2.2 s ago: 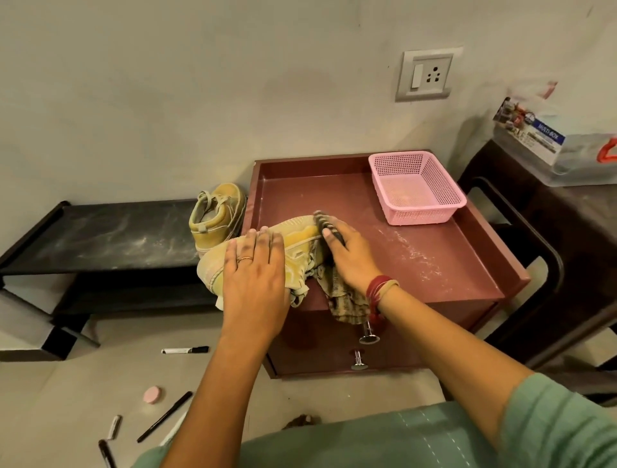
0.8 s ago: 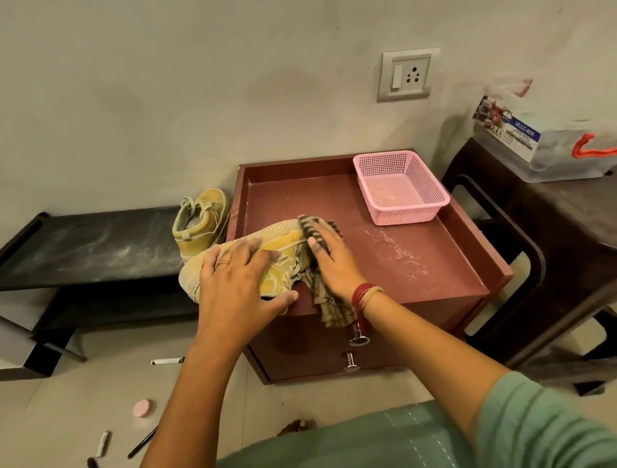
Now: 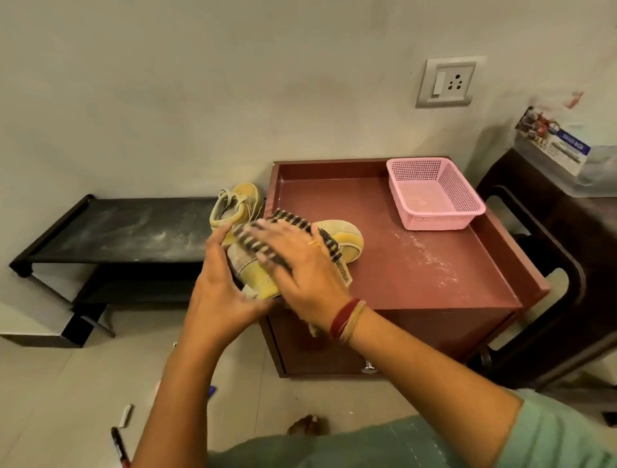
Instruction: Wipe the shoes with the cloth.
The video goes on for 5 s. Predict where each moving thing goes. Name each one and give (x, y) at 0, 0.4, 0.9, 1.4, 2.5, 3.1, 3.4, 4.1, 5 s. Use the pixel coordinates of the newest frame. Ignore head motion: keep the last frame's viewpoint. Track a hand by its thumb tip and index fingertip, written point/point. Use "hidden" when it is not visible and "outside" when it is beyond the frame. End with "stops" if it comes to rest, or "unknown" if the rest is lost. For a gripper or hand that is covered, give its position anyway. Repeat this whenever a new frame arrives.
yellow sneaker: (284, 256) (291, 260) (292, 256) (296, 252) (296, 248) (290, 254) (290, 249) (287, 254) (293, 239)
striped checked cloth: (299, 249) (341, 256) (351, 258) (360, 273) (305, 245) (343, 252) (354, 269) (332, 249) (334, 254)
left hand: (290, 302)/(238, 222) (298, 303)/(260, 227) (298, 291)/(257, 221) (285, 285)/(252, 226) (289, 273)/(245, 201) (296, 271)/(256, 233) (286, 269)/(254, 231) (290, 273)/(258, 234) (281, 294)/(261, 214)
right hand: (259, 254)/(247, 224) (325, 229)/(327, 212) (344, 226)/(348, 212) (359, 228)/(353, 230) (256, 256)/(243, 228) (320, 237)/(320, 213) (352, 231)/(350, 223) (311, 232)/(318, 212) (327, 217)/(319, 212)

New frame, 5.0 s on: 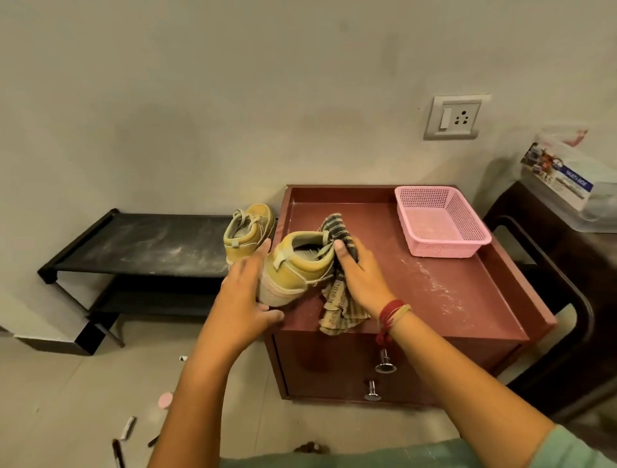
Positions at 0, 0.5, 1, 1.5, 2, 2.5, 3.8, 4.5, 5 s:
yellow sneaker: (301, 261) (312, 259) (330, 247) (312, 249) (277, 260) (254, 279) (283, 273) (289, 272) (290, 272)
striped checked cloth: (339, 277) (364, 246) (374, 254) (363, 272) (327, 300) (334, 303) (348, 290) (373, 292) (369, 305)
left hand: (287, 313)/(272, 236) (327, 300)/(294, 228) (363, 261)/(317, 197) (345, 262)/(301, 202) (284, 267)/(246, 219) (252, 307)/(216, 243) (284, 302)/(242, 230) (279, 297)/(245, 237) (278, 305)/(246, 236)
right hand: (334, 241)/(327, 236) (367, 215)/(357, 212) (376, 243)/(358, 219) (352, 262)/(342, 229) (319, 268)/(303, 256) (318, 263)/(307, 255) (329, 281)/(324, 257) (376, 250)/(370, 245) (360, 266)/(353, 264)

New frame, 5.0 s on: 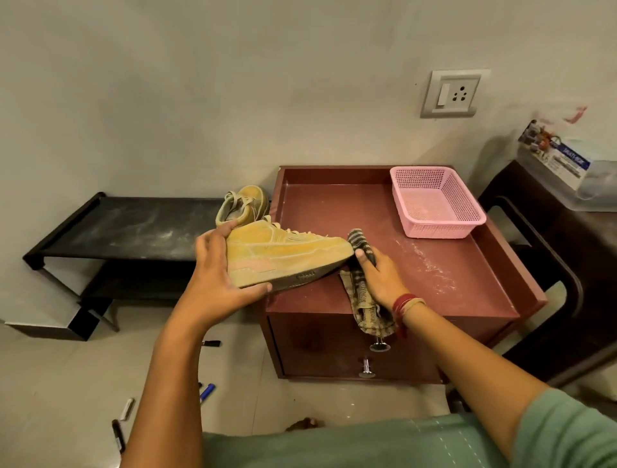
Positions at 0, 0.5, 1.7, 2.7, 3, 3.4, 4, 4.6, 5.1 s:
yellow sneaker: (284, 255) (281, 251) (285, 255) (294, 249) (289, 249) (295, 255) (290, 244) (310, 251) (300, 255)
striped checked cloth: (364, 287) (295, 259) (349, 273) (349, 275) (352, 272) (365, 278) (363, 276) (369, 215) (345, 247)
left hand: (273, 288)/(239, 218) (273, 294)/(239, 218) (266, 293)/(245, 226) (285, 287)/(257, 218) (278, 287)/(253, 220) (263, 291)/(261, 225) (241, 270)/(224, 241) (321, 267)/(263, 183) (305, 267)/(267, 199)
right hand: (355, 248)/(348, 246) (276, 285)/(266, 245) (329, 255)/(327, 232) (343, 248)/(347, 231) (337, 252)/(336, 227) (370, 236)/(366, 235) (370, 236)/(364, 235) (365, 181)/(355, 172) (327, 226)/(322, 219)

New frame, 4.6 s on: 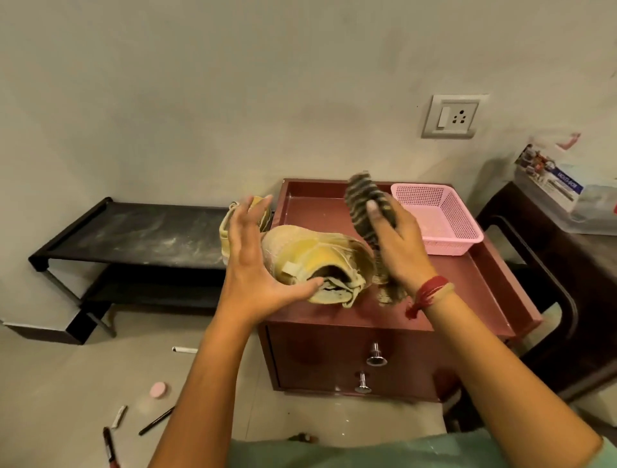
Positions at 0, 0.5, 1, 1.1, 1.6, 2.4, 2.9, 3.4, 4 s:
yellow sneaker: (313, 262) (304, 265) (303, 266) (296, 268) (300, 271) (296, 260) (283, 257) (285, 261) (281, 265)
striped checked cloth: (371, 230) (348, 260) (357, 280) (363, 285) (380, 273) (369, 274) (349, 280) stops
left hand: (323, 278)/(271, 195) (309, 277)/(275, 211) (276, 253)/(269, 239) (264, 240)/(257, 239) (300, 315)/(284, 236) (276, 288)/(270, 223) (266, 286)/(258, 233) (268, 293)/(259, 239) (265, 296)/(254, 244)
right hand: (368, 197)/(359, 189) (331, 239)/(326, 232) (349, 247)/(340, 248) (357, 253)/(348, 262) (384, 238)/(375, 240) (359, 258)/(353, 239) (361, 238)/(353, 235) (370, 235)/(359, 230) (346, 264)/(340, 235)

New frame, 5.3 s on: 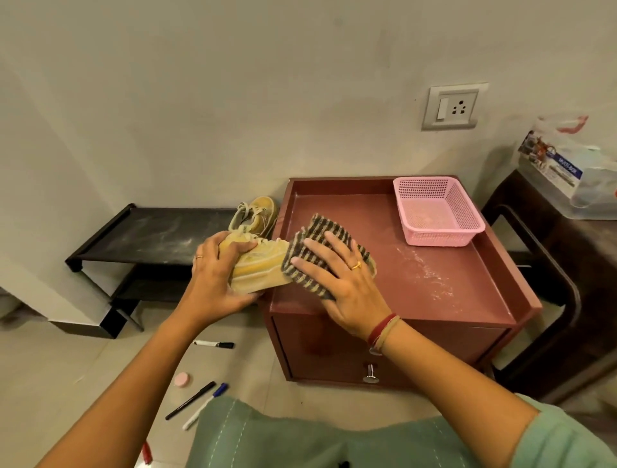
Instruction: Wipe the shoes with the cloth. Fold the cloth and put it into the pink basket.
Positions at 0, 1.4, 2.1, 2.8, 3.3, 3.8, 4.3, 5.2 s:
yellow sneaker: (281, 264) (285, 259) (292, 274) (207, 215) (216, 231) stops
striped checked cloth: (323, 256) (386, 288) (381, 283) (354, 270) (349, 268) (350, 262) (374, 265) (346, 270)
left hand: (264, 292)/(253, 243) (286, 306)/(259, 250) (286, 331)/(279, 275) (211, 261)/(194, 230) (216, 271)/(207, 240) (220, 251)/(215, 220) (320, 256)/(308, 239) (335, 244)/(333, 253)
right hand: (316, 284)/(296, 254) (359, 312)/(361, 282) (345, 293)/(356, 271) (316, 266)/(320, 249) (311, 261)/(317, 244) (333, 247)/(329, 240) (392, 241)/(385, 233) (374, 233)/(358, 237)

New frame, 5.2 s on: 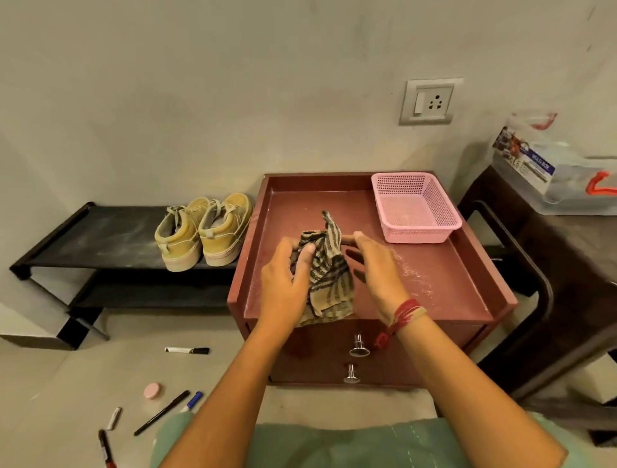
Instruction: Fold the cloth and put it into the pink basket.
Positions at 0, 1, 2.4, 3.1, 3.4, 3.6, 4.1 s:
striped checked cloth: (323, 272) (324, 275) (335, 257) (366, 256) (398, 195) (403, 192) (408, 213)
left hand: (311, 244)/(309, 254) (304, 236)/(305, 256) (296, 246)/(303, 242) (358, 284)/(347, 222) (392, 216)/(375, 167) (393, 209)/(388, 180) (390, 217)/(390, 191)
right hand: (352, 232)/(335, 236) (324, 234)/(320, 241) (361, 235)/(347, 234) (381, 261)/(387, 214) (414, 199)/(415, 153) (419, 196)/(410, 158) (423, 200)/(411, 191)

